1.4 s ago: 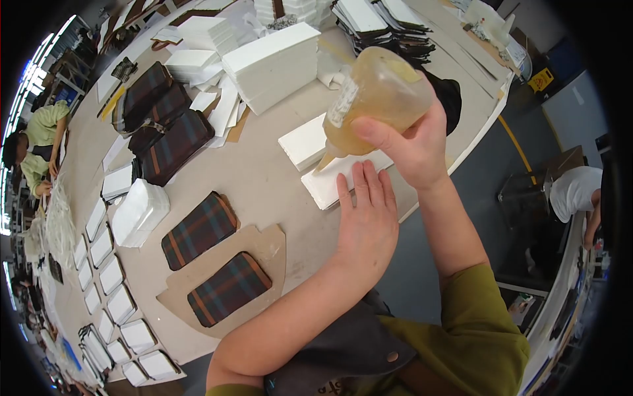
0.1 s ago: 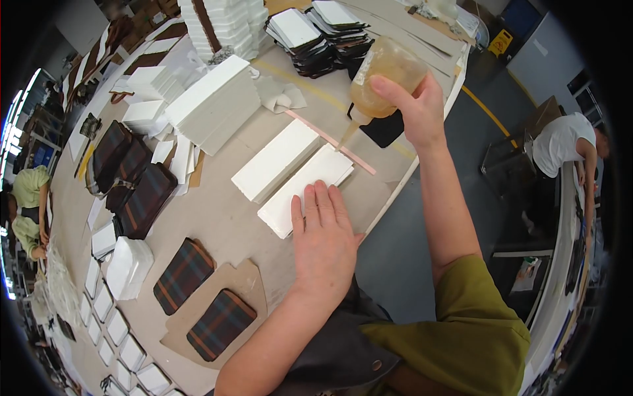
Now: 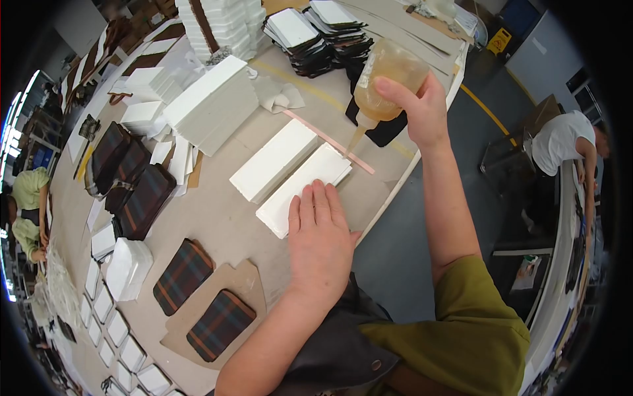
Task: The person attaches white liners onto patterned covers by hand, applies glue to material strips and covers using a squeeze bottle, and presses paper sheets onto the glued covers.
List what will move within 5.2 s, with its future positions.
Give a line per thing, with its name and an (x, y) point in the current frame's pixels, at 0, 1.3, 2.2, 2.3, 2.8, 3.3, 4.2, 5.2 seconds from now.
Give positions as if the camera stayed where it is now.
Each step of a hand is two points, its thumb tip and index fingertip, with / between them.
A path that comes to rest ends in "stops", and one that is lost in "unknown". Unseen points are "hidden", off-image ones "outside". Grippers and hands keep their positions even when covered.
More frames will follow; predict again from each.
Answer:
glue squeeze bottle: (389, 81) (336, 158) (143, 231) (126, 247) (130, 245) (131, 249) (117, 258) (155, 209)
left hand: (352, 232)/(327, 187) (278, 194)/(299, 183) (198, 314)/(174, 298) (199, 312)/(175, 296) (209, 315)/(182, 294) unknown
right hand: (377, 81)/(385, 62) (324, 170)/(334, 136) (139, 228)/(135, 206) (117, 248)/(120, 228) (122, 250)/(129, 232) (125, 256)/(130, 237) (120, 277)/(113, 242) (149, 227)/(153, 186)

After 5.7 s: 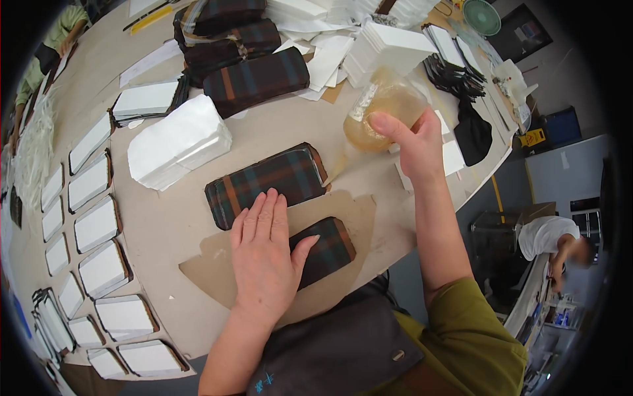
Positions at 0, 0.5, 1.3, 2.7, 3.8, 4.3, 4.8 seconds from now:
glue squeeze bottle: (384, 111) (441, 95) (310, 154) (303, 186) (320, 201) (333, 207) (411, 180)
left hand: (309, 240)/(280, 197) (214, 252)/(203, 224) (206, 244)/(211, 229) (350, 301)/(325, 264) stops
right hand: (374, 117)/(381, 92) (472, 100)/(441, 71) (297, 196)/(316, 116) (305, 197)/(300, 162) (328, 219)/(320, 168) (322, 237)/(342, 169) (393, 210)/(416, 153)

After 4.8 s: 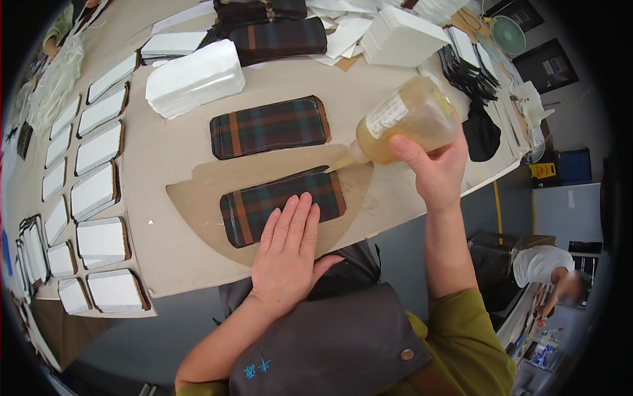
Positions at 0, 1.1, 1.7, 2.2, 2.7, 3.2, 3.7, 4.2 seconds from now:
glue squeeze bottle: (407, 120) (430, 154) (294, 191) (359, 177) (430, 172) (549, 185) (483, 153) (492, 148)
left hand: (336, 260)/(313, 208) (332, 257)/(319, 208) (221, 245)/(218, 239) (222, 244)/(221, 240) (225, 242)/(223, 238) (214, 247)/(208, 233) (164, 190)/(156, 170) (199, 61)/(192, 63)
right hand: (386, 144)/(413, 98) (426, 165)/(429, 129) (280, 247)/(294, 153) (344, 226)/(370, 132) (416, 207)/(438, 136) (557, 193)/(550, 171) (479, 153)/(480, 147) (497, 130)/(501, 116)

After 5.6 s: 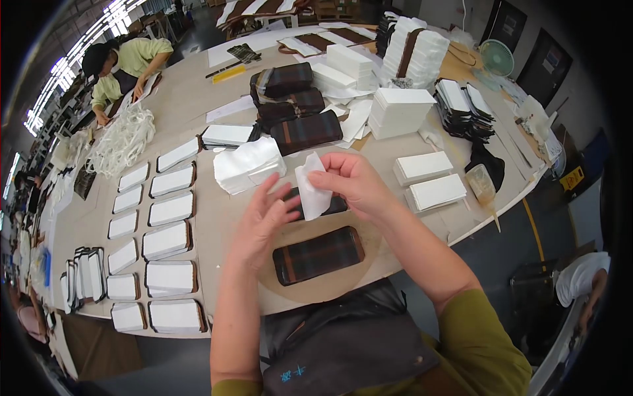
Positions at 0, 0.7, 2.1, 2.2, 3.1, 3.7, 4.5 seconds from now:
white paper liner sheet: (313, 186) (308, 183) (290, 193) (294, 197) (306, 195) (307, 197) (298, 201)
left hand: (277, 195)/(270, 174) (286, 188)/(292, 186) (296, 187)/(290, 177) (294, 186)/(288, 176) (283, 205)/(272, 208) (286, 209)/(272, 210) (287, 211)/(273, 209)
right hand: (312, 174)/(305, 173) (342, 193)/(331, 168) (313, 232)/(302, 180) (311, 227)/(305, 196) (327, 197)/(331, 184) (326, 200)/(325, 184) (307, 210)/(304, 199)

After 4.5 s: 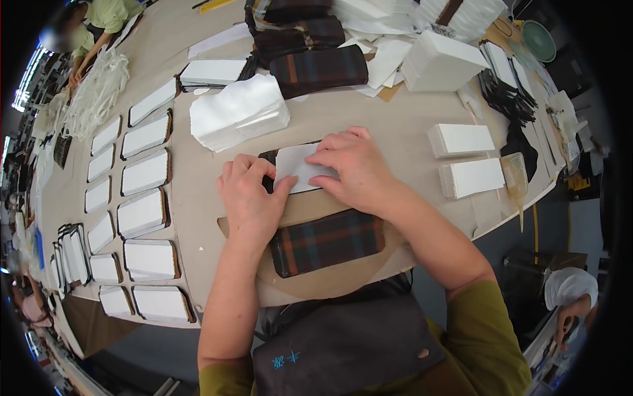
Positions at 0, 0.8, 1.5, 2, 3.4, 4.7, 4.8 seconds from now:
white paper liner sheet: hidden hidden hidden hidden hidden (96, 148) (136, 166)
left hand: (289, 180)/(270, 178) (277, 180)/(277, 172) (339, 168)/(346, 157) (335, 174)/(339, 155) (298, 205)/(288, 177) (99, 152)/(103, 148) (129, 163)/(130, 165)
right hand: (317, 182)/(314, 166) (313, 182)/(306, 163) (376, 149)/(376, 135) (370, 146)/(371, 137) (324, 182)/(329, 159) (279, 136)/(272, 99) (238, 155)/(240, 93)

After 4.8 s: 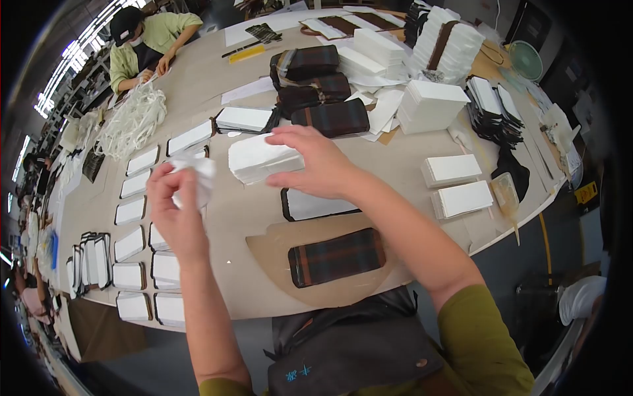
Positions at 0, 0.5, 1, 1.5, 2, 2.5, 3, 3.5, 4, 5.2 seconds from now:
white paper liner sheet: (194, 178) (318, 224) (335, 244) (337, 257) (335, 259) (325, 260) (324, 261) (319, 252) (327, 257) (361, 250)
left hand: (189, 175)/(189, 177) (316, 240)/(305, 207) (304, 259)/(296, 261) (307, 269)/(295, 272) (308, 273)/(296, 275) (306, 273)/(294, 275) (290, 272)/(284, 268) (335, 295)/(335, 262) (326, 288)/(321, 262) (365, 264)/(375, 252)
right hand: (271, 180)/(273, 137) (333, 207)/(321, 204) (361, 247)/(357, 227) (361, 260)/(355, 238) (359, 262)/(352, 237) (341, 270)/(338, 268) (341, 267)/(337, 265) (344, 265)/(338, 259) (347, 267)/(339, 256) (384, 238)/(383, 232)

